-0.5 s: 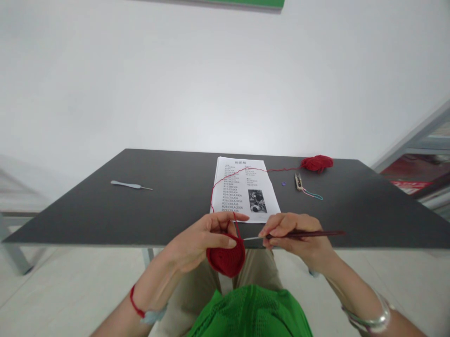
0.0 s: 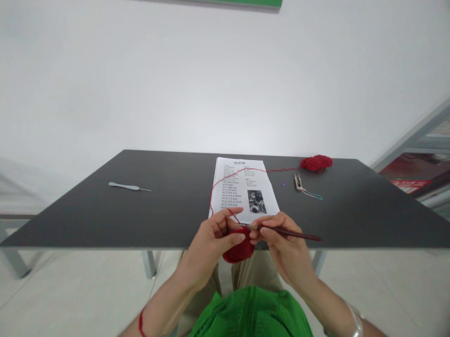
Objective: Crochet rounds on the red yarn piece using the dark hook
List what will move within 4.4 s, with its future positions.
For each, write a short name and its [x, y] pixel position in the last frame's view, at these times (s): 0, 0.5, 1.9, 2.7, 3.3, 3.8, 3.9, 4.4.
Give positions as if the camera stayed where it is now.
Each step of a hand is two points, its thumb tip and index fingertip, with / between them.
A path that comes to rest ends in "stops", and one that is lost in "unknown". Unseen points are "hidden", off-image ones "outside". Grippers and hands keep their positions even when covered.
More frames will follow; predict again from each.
red crocheted piece: [238, 246] [235, 246] [238, 242] [234, 234] [239, 247] [230, 251] [229, 253] [227, 258]
dark-handled crochet hook: [281, 231] [288, 237] [271, 269] [298, 254] [273, 263] [295, 242] [298, 243] [289, 228]
left hand: [248, 235]/[243, 211] [244, 231]/[239, 210] [246, 226]/[239, 203] [237, 227]/[245, 214] [247, 229]/[243, 205] [243, 235]/[244, 211] [243, 238]/[245, 212] [240, 247]/[247, 223]
right hand: [262, 230]/[268, 229] [264, 234]/[271, 235] [254, 247]/[245, 248] [264, 240]/[266, 247] [254, 241]/[250, 247] [266, 240]/[270, 242] [267, 242]/[270, 245] [270, 240]/[276, 237]

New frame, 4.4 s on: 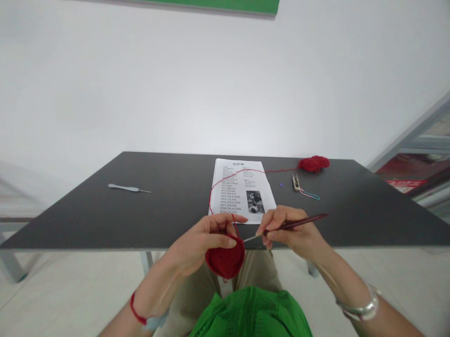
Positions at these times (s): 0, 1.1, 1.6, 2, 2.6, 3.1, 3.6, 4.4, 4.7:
red crocheted piece: [226, 256] [235, 243] [237, 245] [238, 236] [238, 240] [233, 233] [240, 243] [226, 257] [230, 252]
dark-handled crochet hook: [285, 227] [293, 235] [294, 254] [283, 268] [270, 274] [292, 268] [270, 276] [294, 242] [277, 227]
left hand: [239, 246]/[246, 223] [244, 229]/[240, 210] [244, 229]/[240, 211] [239, 228]/[238, 210] [246, 226]/[240, 204] [235, 227]/[243, 206] [251, 230]/[242, 203] [238, 241]/[242, 217] [242, 239]/[245, 217]
right hand: [267, 238]/[274, 235] [265, 233]/[271, 234] [262, 239]/[263, 248] [257, 246]/[251, 250] [254, 245]/[244, 249] [262, 245]/[260, 255] [253, 242]/[251, 243] [269, 244]/[272, 247] [265, 234]/[271, 233]

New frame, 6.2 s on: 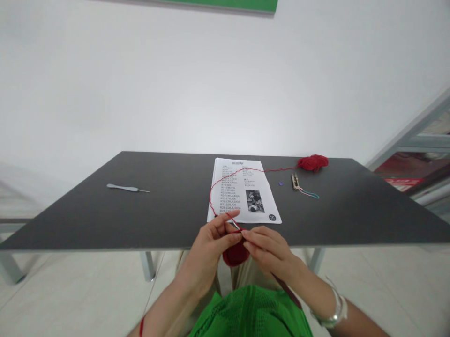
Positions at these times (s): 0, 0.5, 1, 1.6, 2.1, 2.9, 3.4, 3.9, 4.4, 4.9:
red crocheted piece: [236, 250] [232, 236] [234, 236] [234, 248] [227, 256] [235, 245] [234, 243] [235, 247] [238, 247] [236, 240]
dark-handled crochet hook: [268, 266] [283, 270] [294, 240] [282, 240] [296, 244] [275, 229] [288, 240] [288, 244] [272, 263] [270, 269]
left hand: [246, 233]/[240, 213] [234, 228]/[241, 212] [235, 231]/[243, 225] [242, 231]/[239, 208] [239, 240]/[243, 217] [245, 233]/[241, 214] [240, 227]/[237, 212] [241, 229]/[237, 212] [246, 232]/[240, 211] [242, 224]/[237, 203]
right hand: [250, 249]/[241, 257] [256, 247]/[251, 254] [262, 237]/[267, 242] [258, 236]/[260, 238] [267, 243]/[269, 249] [258, 226]/[264, 228] [260, 233]/[265, 238] [259, 235]/[264, 240] [250, 244]/[245, 249] [252, 245]/[243, 248]

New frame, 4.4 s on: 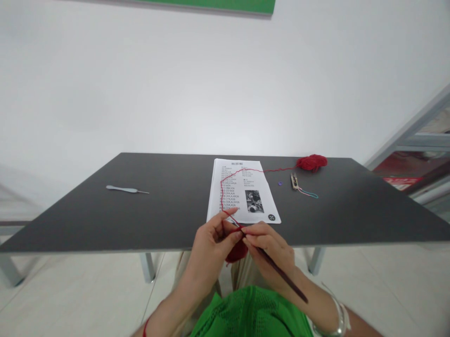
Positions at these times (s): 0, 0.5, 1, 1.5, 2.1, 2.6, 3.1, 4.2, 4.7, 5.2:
red crocheted piece: [237, 247] [236, 240] [232, 236] [237, 243] [230, 247] [226, 255] [235, 244] [237, 247] [240, 248] [234, 236]
dark-handled crochet hook: [271, 262] [269, 268] [291, 259] [270, 229] [284, 235] [293, 237] [271, 225] [288, 257] [268, 272] [291, 265]
left hand: [245, 232]/[239, 211] [241, 224]/[236, 203] [235, 230]/[241, 207] [244, 231]/[240, 203] [241, 230]/[239, 206] [239, 239]/[243, 215] [244, 231]/[240, 211] [243, 231]/[239, 211] [248, 234]/[245, 213] [237, 228]/[242, 204]
right hand: [249, 244]/[244, 249] [251, 245]/[243, 248] [259, 241]/[259, 249] [257, 228]/[261, 231] [259, 231]/[264, 233] [268, 240]/[271, 242] [256, 222]/[261, 224] [259, 241]/[258, 249] [252, 251]/[240, 260] [260, 245]/[257, 250]

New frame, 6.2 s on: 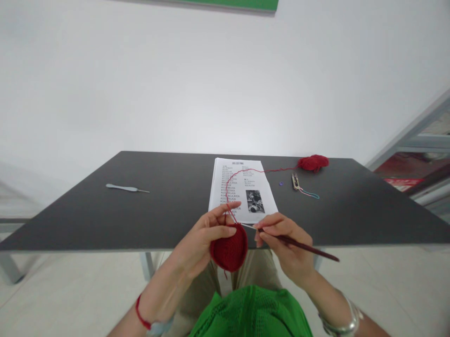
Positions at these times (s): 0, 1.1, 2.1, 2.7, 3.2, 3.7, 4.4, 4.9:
red crocheted piece: [229, 249] [236, 248] [237, 247] [240, 243] [239, 241] [236, 236] [236, 249] [228, 256]
dark-handled crochet hook: [289, 242] [278, 227] [291, 244] [278, 267] [269, 274] [294, 237] [284, 237] [297, 238]
right hand: [262, 235]/[265, 236] [261, 226]/[266, 227] [264, 237]/[269, 241] [252, 244]/[247, 247] [254, 247]/[242, 250] [267, 230]/[272, 234] [258, 232]/[262, 234] [269, 239]/[274, 239]

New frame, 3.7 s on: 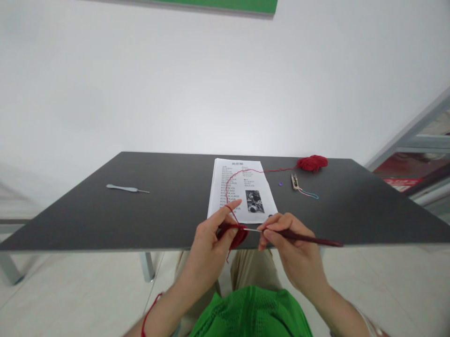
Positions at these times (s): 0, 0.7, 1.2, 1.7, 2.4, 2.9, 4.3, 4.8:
red crocheted piece: [235, 236] [235, 249] [227, 255] [238, 245] [238, 246] [238, 239] [235, 236] [237, 248]
dark-handled crochet hook: [292, 236] [282, 236] [294, 237] [272, 221] [290, 237] [282, 263] [300, 254] [263, 267]
left hand: [236, 229]/[243, 205] [242, 230]/[241, 204] [238, 237]/[244, 212] [243, 232]/[243, 212] [243, 229]/[241, 209] [240, 229]/[242, 211] [238, 228]/[245, 206] [250, 232]/[244, 207]
right hand: [266, 229]/[271, 233] [257, 232]/[261, 233] [268, 238]/[273, 238] [262, 222]/[266, 223] [264, 234]/[269, 236] [255, 242]/[253, 249] [267, 239]/[269, 245] [248, 245]/[246, 245]

